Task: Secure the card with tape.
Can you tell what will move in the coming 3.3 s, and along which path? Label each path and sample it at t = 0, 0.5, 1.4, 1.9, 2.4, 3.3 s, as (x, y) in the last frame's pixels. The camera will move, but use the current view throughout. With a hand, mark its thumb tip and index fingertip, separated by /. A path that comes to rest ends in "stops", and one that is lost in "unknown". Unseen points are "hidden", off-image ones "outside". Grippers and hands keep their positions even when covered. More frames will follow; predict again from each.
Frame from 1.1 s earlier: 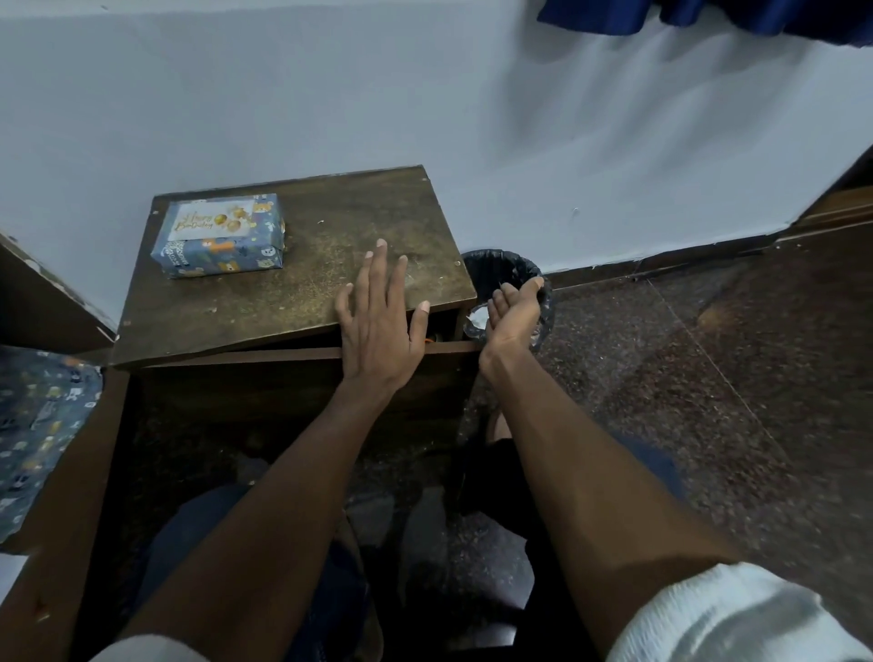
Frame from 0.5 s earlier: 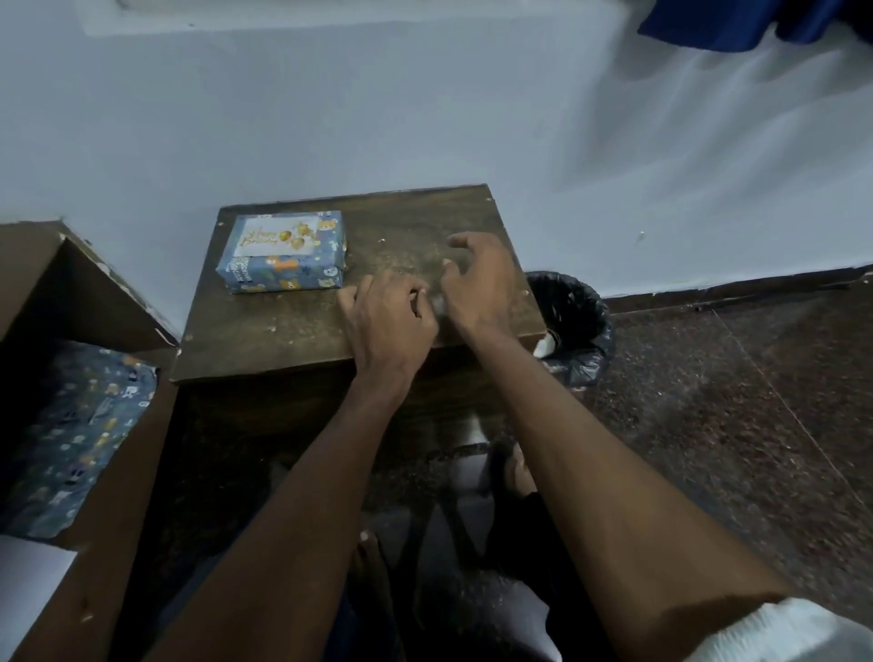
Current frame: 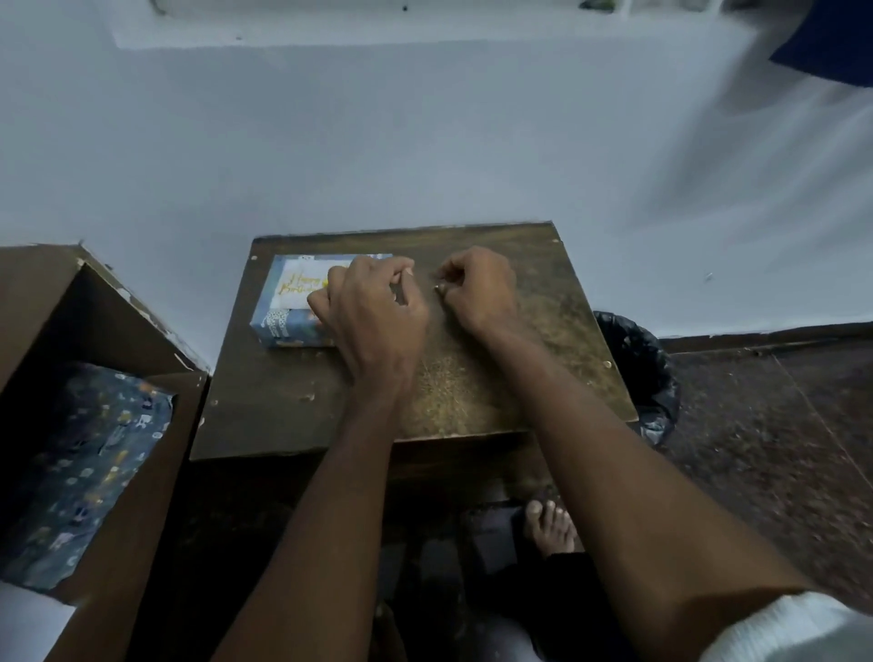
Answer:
small clear tape scrap: (441, 288) (437, 280) (489, 275) (521, 272) (656, 310) hidden
left hand: (401, 273)/(406, 269) (402, 282)/(409, 275) (408, 281)/(415, 278) (478, 266)/(489, 261) (644, 295)/(658, 299) (613, 334)/(607, 331)
right hand: (451, 287)/(438, 279) (457, 290)/(439, 294) (443, 280)/(435, 283) (536, 286)/(523, 284) (654, 325)/(654, 321) (640, 363)/(627, 357)

